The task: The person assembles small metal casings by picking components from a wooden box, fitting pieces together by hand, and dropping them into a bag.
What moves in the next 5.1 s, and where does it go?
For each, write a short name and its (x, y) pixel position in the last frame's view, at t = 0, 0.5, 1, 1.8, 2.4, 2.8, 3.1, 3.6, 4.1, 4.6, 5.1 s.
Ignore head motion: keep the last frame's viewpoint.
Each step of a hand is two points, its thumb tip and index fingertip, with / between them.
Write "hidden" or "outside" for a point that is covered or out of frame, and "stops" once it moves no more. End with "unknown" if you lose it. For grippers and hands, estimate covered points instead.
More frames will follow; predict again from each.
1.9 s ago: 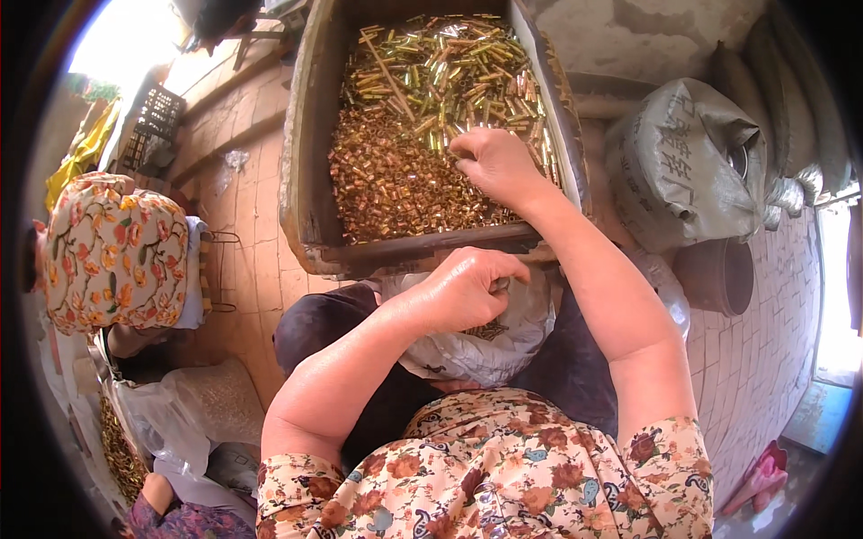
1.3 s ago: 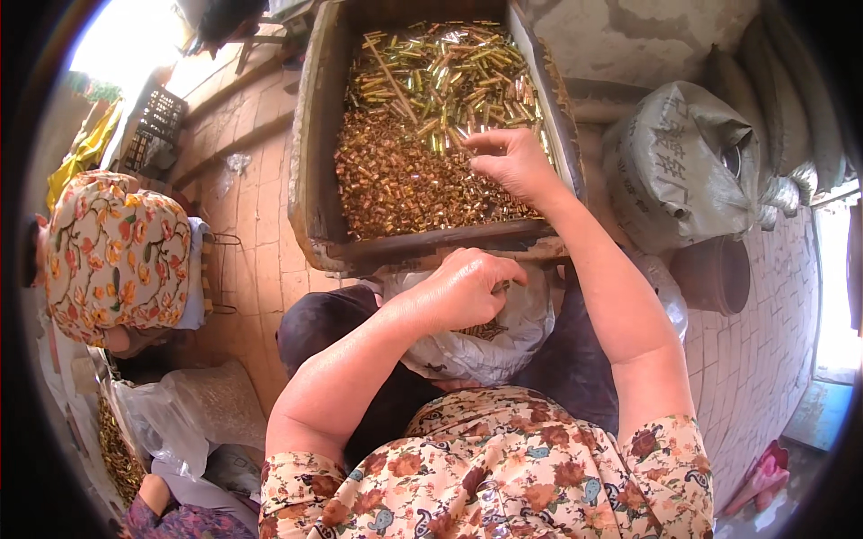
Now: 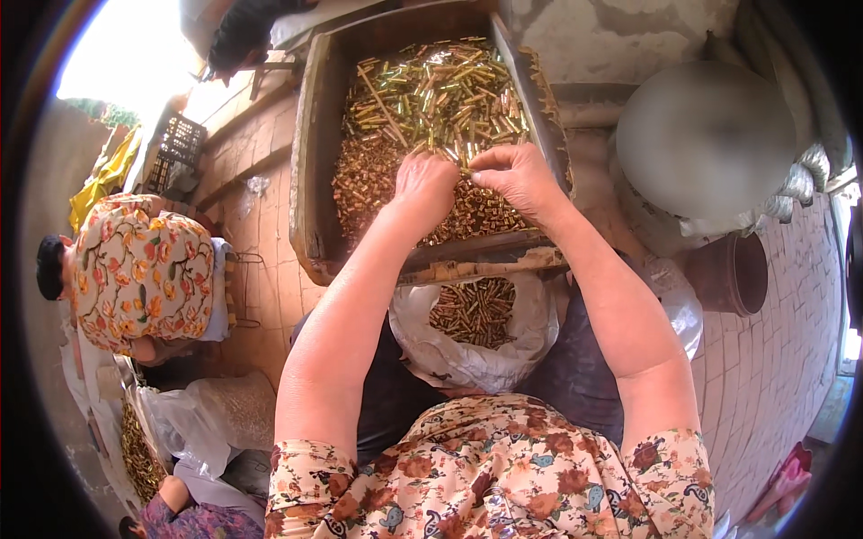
small brass casing: (465, 171) (469, 178) (450, 194) (449, 197) (441, 192) (439, 195) (441, 194) (437, 201) (444, 211) (446, 218) (449, 227)
left hand: (440, 185)/(442, 183) (429, 193)/(435, 194) (442, 200)/(440, 188) (426, 195)/(430, 184) (422, 195)/(427, 187) (422, 197)/(426, 190) (427, 201)/(430, 193) (426, 208)/(429, 200) (425, 219)/(429, 204) (427, 229)/(435, 212) (429, 228)/(440, 220)
right hand: (476, 181)/(470, 170) (478, 184)/(473, 174) (464, 203)/(459, 195) (465, 200)/(462, 193) (458, 193)/(459, 186) (457, 194)/(457, 188) (458, 193)/(458, 186) (452, 200)/(454, 195) (461, 204)/(465, 196) (464, 212)/(468, 200) (466, 222)/(467, 212)

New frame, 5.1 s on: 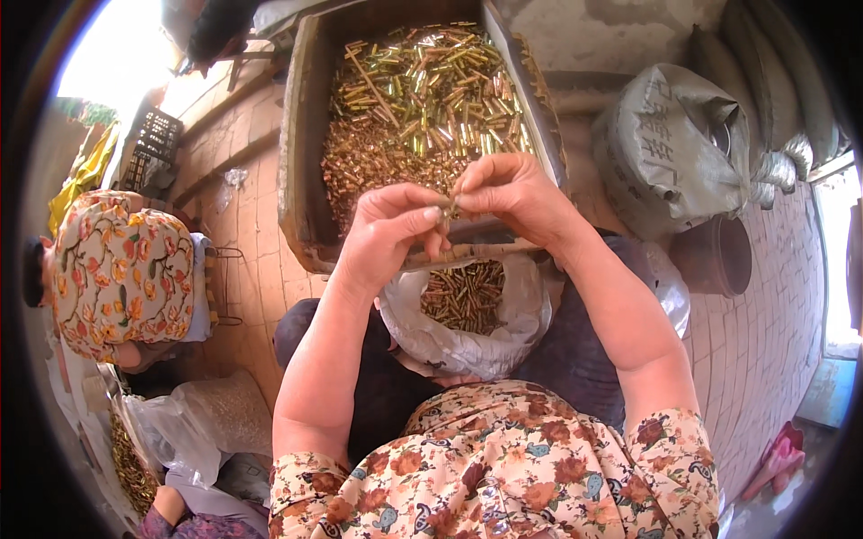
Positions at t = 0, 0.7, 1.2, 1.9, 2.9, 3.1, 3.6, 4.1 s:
small brass casing: hidden hidden hidden (480, 161) (422, 167) (420, 164) stops
left hand: (429, 207)/(440, 198) (440, 188)/(439, 178) (437, 196)/(448, 195) (433, 172)/(440, 165) (404, 162)/(408, 159) stops
right hand: (465, 201)/(467, 190) (505, 432)/(440, 451) (578, 454)/(537, 459) (501, 167)/(482, 159) (436, 178)/(431, 167) (435, 167)/(429, 162) (437, 160)/(436, 157) (440, 157)/(439, 156)

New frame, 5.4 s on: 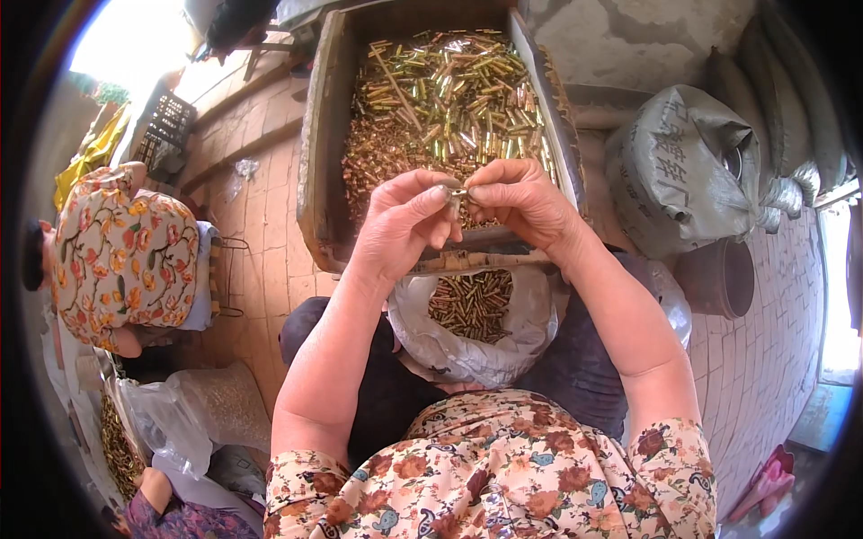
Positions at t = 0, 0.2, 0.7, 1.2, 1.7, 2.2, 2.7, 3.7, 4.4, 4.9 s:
small brass casing: (458, 193) (455, 195) (471, 214) (478, 204) hidden hidden hidden hidden hidden hidden
small brass casing: hidden hidden hidden hidden hidden (488, 158) (495, 168) (466, 177) (462, 175) (468, 180)
left hand: (439, 189)/(451, 183) (433, 189)/(445, 185) (459, 218)/(465, 209) (472, 214)/(474, 203) (444, 170)/(444, 160) (454, 178)/(461, 169) (464, 175)/(464, 168) (460, 188)/(461, 174) (443, 175)/(449, 169) (449, 186)/(453, 175)
right hand: (478, 192)/(472, 181) (476, 194)/(468, 184) (491, 210)/(484, 203) (512, 173)/(502, 166) (477, 183)/(467, 175) (494, 168)/(487, 153) (508, 161)/(505, 152) (477, 185)/(475, 178) (481, 181)/(479, 172) (488, 172)/(487, 163)

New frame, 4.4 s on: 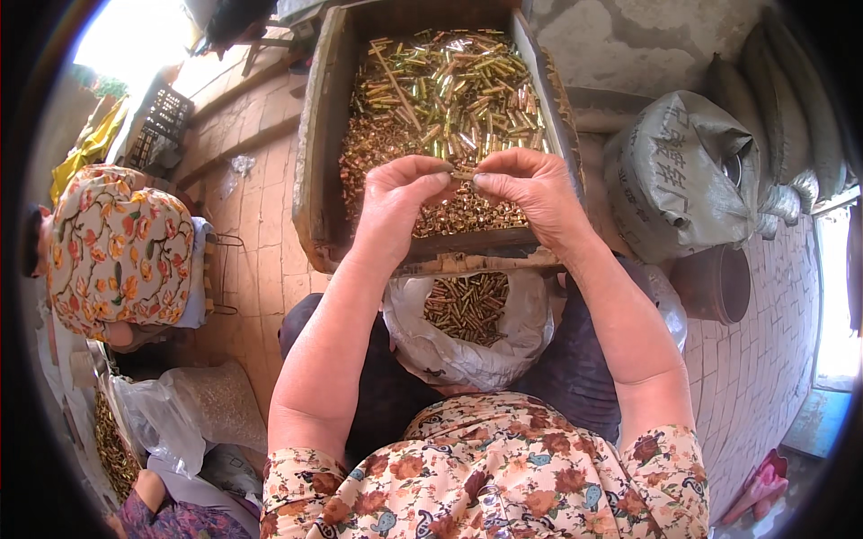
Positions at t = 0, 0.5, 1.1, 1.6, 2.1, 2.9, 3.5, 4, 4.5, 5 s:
small brass casing: (462, 175) (468, 180) (468, 189) (495, 265) hidden hidden hidden hidden hidden hidden
left hand: (443, 175)/(449, 168) (449, 186)/(452, 175) (453, 193)/(461, 184) (480, 258)/(490, 253) (482, 253)/(486, 245) (481, 253)/(486, 244) (469, 186)/(469, 178) (478, 191)/(483, 184) (482, 192)/(478, 185) (460, 179)/(464, 171)
right hand: (481, 182)/(480, 172) (488, 172)/(487, 163) (488, 183)/(489, 174) (522, 165)/(514, 159) (746, 258)/(696, 285) (760, 490)/(728, 531) (518, 165)/(510, 158) (520, 175)/(514, 176) (516, 178)/(510, 177) (500, 170)/(500, 162)

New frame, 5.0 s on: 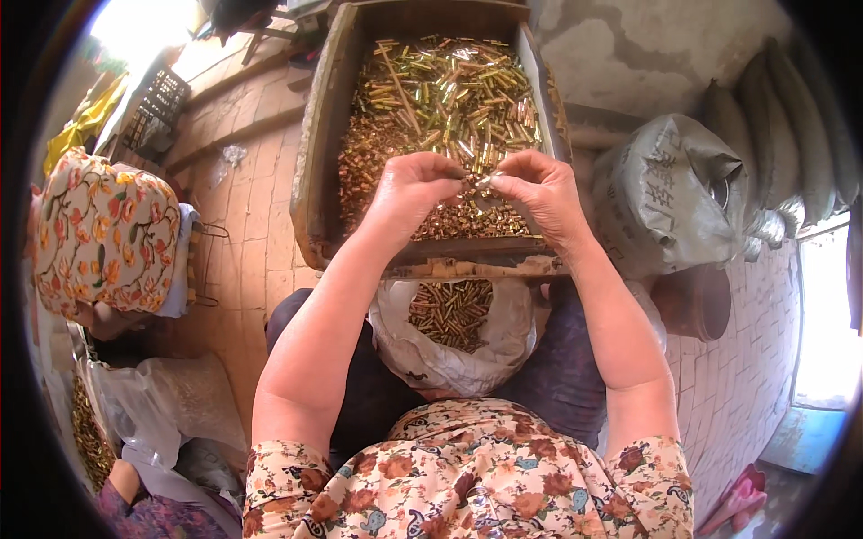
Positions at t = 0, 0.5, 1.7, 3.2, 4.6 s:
thin wooden stick: (401, 89) (401, 89) (401, 89) (399, 87) (443, 178)
small brass casing: (485, 181) (467, 180) (465, 198) (421, 189) (381, 148)
left hand: (457, 184)/(462, 176) (451, 179)/(455, 174) (451, 201)/(461, 186) (406, 173)/(413, 180) (355, 137)/(372, 128)
right hand: (498, 178)/(498, 169) (488, 175)/(490, 172) (487, 191)/(485, 183) (415, 103)/(418, 86) (504, 214)/(503, 208)

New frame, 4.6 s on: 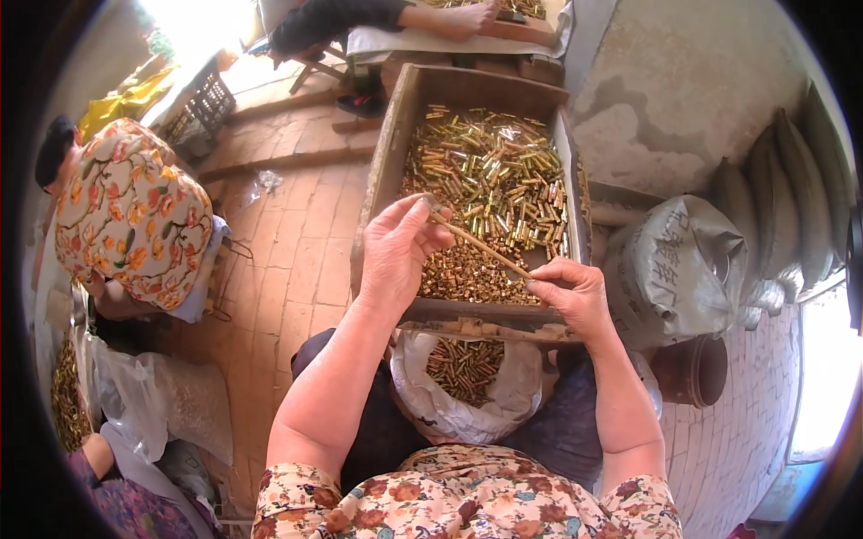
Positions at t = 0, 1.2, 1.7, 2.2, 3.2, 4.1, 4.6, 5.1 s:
thin wooden stick: (485, 249) (484, 258) (487, 203) (448, 188) stops
small brass casing: (438, 216) (435, 214) (486, 281) hidden hidden hidden hidden hidden
small brass casing: hidden hidden hidden hidden (506, 231) (494, 246) stops
left hand: (418, 202)/(433, 197) (433, 215)/(438, 199) (485, 294)/(492, 279) (502, 352)/(503, 340) (481, 260)/(487, 254) (476, 239)/(483, 234) (478, 240)/(480, 235) (479, 246)/(484, 240)
right hand: (532, 285)/(532, 280) (530, 290)/(527, 289) (527, 249)/(518, 234) (514, 227)/(510, 211) (518, 242)/(508, 224) (509, 251)/(504, 243) (510, 248)/(509, 241) (511, 248)/(513, 240)

